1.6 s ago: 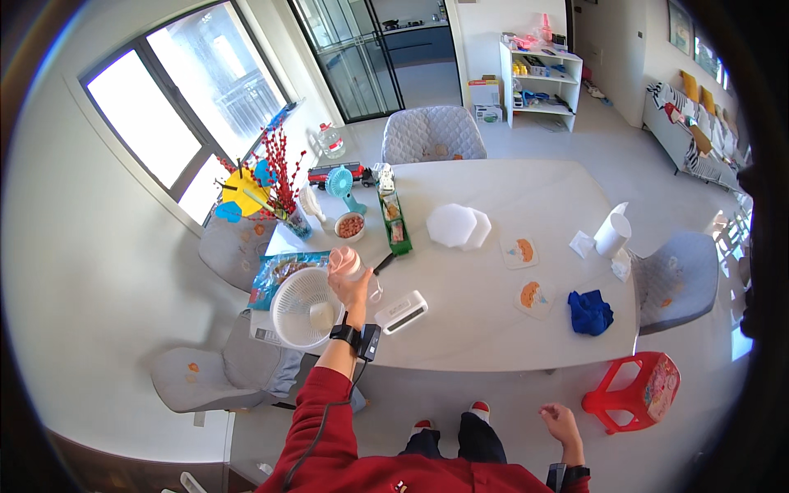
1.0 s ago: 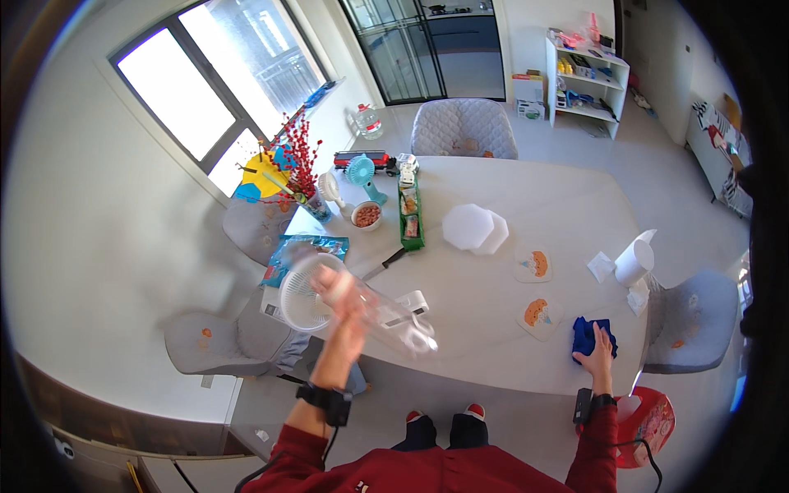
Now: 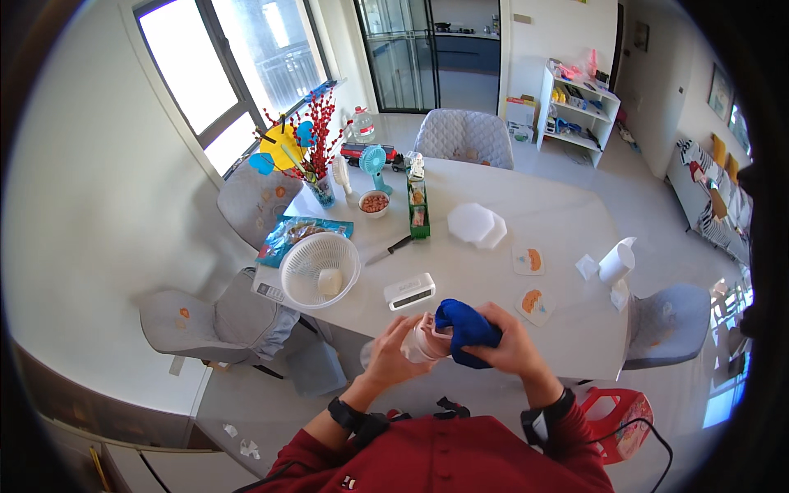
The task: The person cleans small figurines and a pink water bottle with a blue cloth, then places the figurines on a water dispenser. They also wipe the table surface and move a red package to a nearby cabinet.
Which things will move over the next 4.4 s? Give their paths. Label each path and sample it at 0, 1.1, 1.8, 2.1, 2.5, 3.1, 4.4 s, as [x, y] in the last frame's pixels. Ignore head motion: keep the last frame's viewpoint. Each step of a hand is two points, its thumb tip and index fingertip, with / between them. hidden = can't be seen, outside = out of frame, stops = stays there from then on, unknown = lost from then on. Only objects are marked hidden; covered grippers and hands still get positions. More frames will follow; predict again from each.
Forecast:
clear water bottle with pink lid: [411, 346] [423, 372] [414, 349] [412, 360] [419, 335] [410, 332] [374, 384]
blue cloth: [466, 330] [475, 305] [490, 328] [467, 343] [460, 329] [447, 342] [421, 389]
left hand: [432, 359]/[425, 315] [435, 389]/[447, 346] [426, 370]/[433, 330] [431, 378]/[441, 335] [440, 344]/[424, 299] [435, 335]/[424, 306] [387, 404]/[390, 357]
right hand: [467, 347]/[469, 319] [480, 318]/[487, 292] [479, 346]/[489, 314] [461, 352]/[467, 320] [466, 352]/[467, 323] [461, 375]/[447, 354] [436, 409]/[419, 376]

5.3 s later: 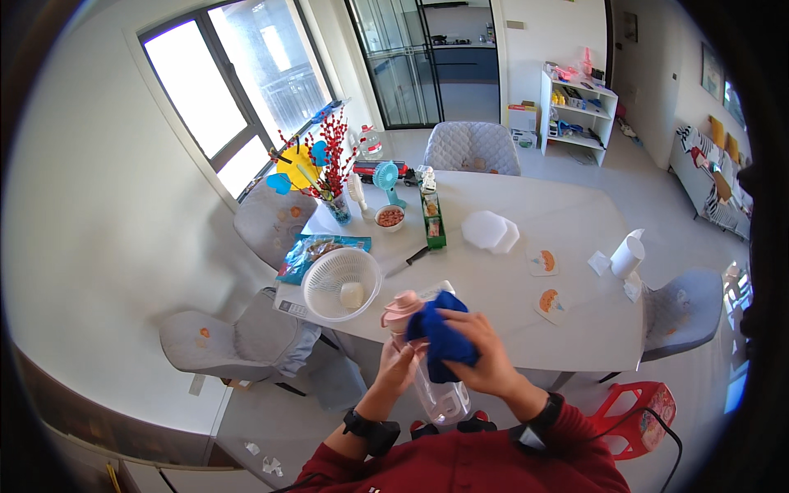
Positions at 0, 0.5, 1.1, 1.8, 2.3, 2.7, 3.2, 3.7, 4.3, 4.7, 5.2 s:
clear water bottle with pink lid: [427, 360] [426, 356] [400, 351] [408, 376] [388, 353] [410, 347] [416, 340] [432, 357] [435, 358] [392, 332] [429, 344]
blue cloth: [441, 334] [471, 330] [481, 352] [416, 351] [463, 367] [476, 346] [461, 354] [440, 326] [454, 314] [446, 356] [435, 313]
left hand: [409, 347]/[419, 322] [389, 332]/[417, 310] [356, 321]/[387, 302] [373, 347]/[384, 322] [338, 328]/[373, 299] [369, 324]/[396, 293] [391, 322]/[403, 291] [402, 316]/[418, 301] [391, 321]/[421, 304] [361, 318]/[380, 293] [412, 325]/[409, 295]
right hand: [452, 356]/[447, 326] [468, 337]/[469, 310] [480, 358]/[476, 335] [430, 378]/[415, 355] [472, 372]/[463, 348] [477, 357]/[477, 308] [466, 376]/[439, 346] [457, 352]/[439, 323] [449, 319]/[446, 290] [458, 380]/[441, 360] [439, 327]/[434, 300]

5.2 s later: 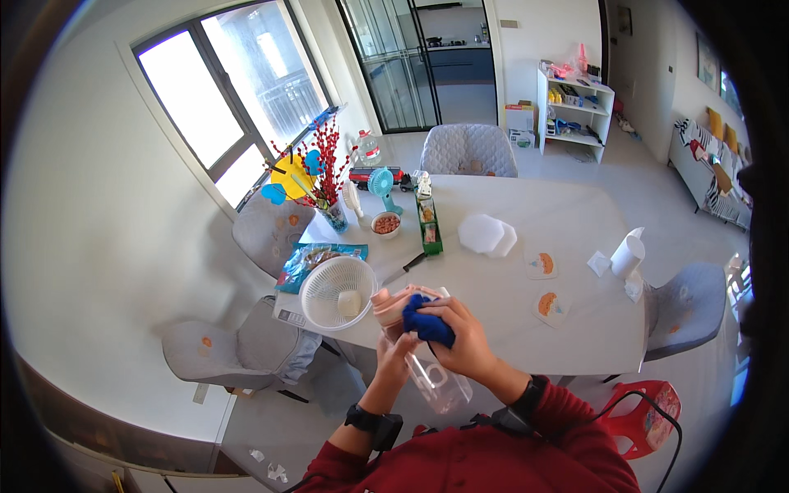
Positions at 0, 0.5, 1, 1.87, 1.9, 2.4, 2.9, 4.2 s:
clear water bottle with pink lid: [423, 354] [393, 331] [423, 347] [447, 349] [447, 350] [436, 341] [432, 357] [443, 355]
blue cloth: [427, 323] [462, 356] [452, 341] [481, 331] [482, 330] [473, 333] [463, 333] [459, 326]
left hand: [404, 335]/[403, 304] [344, 308]/[365, 287] [415, 324]/[414, 306] [464, 349]/[429, 303] [466, 352]/[432, 303] [451, 356]/[429, 311] [410, 373]/[415, 331] [437, 338]/[423, 317]
right hand: [431, 337]/[425, 311] [457, 356]/[447, 339] [449, 340]/[443, 316] [476, 321]/[480, 304] [478, 320]/[481, 301] [465, 332]/[466, 314] [453, 333]/[453, 316] [456, 340]/[455, 316]

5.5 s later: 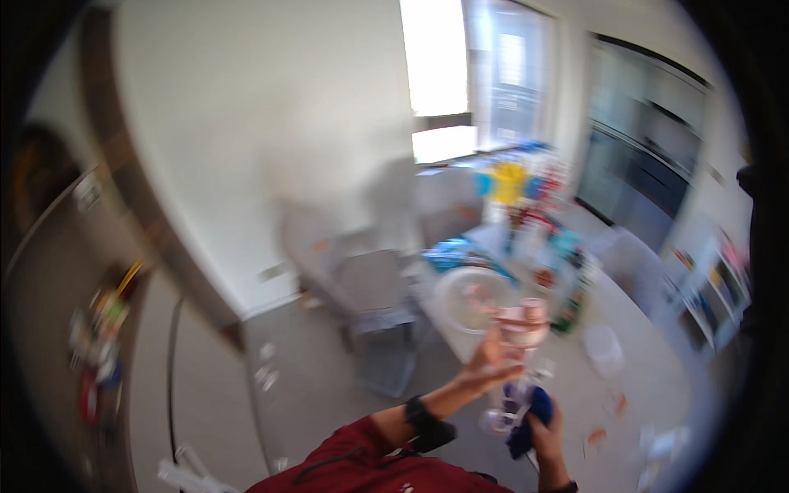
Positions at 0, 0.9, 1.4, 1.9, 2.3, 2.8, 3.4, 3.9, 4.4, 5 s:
clear water bottle with pink lid: [513, 364] [444, 335] [495, 335] [539, 348] [565, 382] [594, 399] [587, 409] [585, 419] stops
blue cloth: [530, 420] [501, 401] [543, 374] [571, 397] [547, 414] [601, 475] [600, 485] stops
left hand: [518, 371]/[516, 331] [407, 303]/[423, 290] [461, 313]/[460, 311] [512, 348]/[509, 313] [535, 393]/[535, 350] [571, 409]/[575, 362] [566, 419]/[580, 374] [542, 408]/[549, 375] outside unknown
right hand: [530, 415]/[534, 400] [516, 380]/[509, 364] [541, 373]/[553, 353] [574, 393]/[575, 374] [542, 407]/[545, 392] [586, 473]/[607, 462] outside outside outside unknown

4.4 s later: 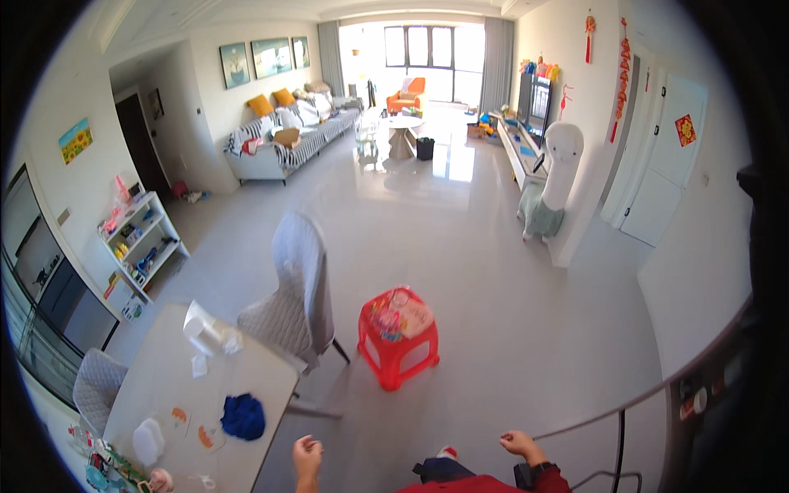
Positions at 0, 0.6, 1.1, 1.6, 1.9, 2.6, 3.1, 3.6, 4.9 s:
left hand: [318, 444]/[311, 437] [441, 320]/[426, 317] [461, 240]/[454, 237] [408, 232]/[394, 238] [362, 236]/[351, 248] [263, 212]/[258, 215] [206, 240]/[205, 246] [163, 224]/[162, 227] [146, 234]/[144, 239]
right hand: [498, 442]/[501, 438] [517, 350]/[515, 347] [528, 278]/[527, 279] [435, 194]/[434, 195] [374, 207]/[370, 211] [297, 196]/[299, 201] [211, 213]/[211, 217] [175, 205]/[175, 208] [127, 199]/[128, 201]

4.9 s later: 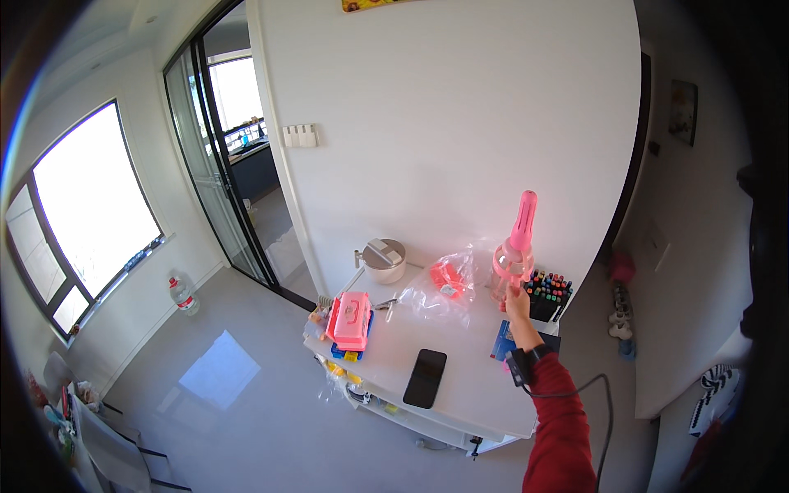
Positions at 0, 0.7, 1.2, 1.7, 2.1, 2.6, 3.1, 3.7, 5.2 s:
pink tumbler with straw and handle: [510, 271] [358, 487] hidden hidden hidden hidden hidden hidden hidden
pink flared plastic tube: [524, 222] outside hidden hidden hidden hidden hidden hidden hidden
left hand: outside outside/[252, 477] unknown
right hand: [507, 281]/[505, 289] [408, 484]/[413, 481] unknown

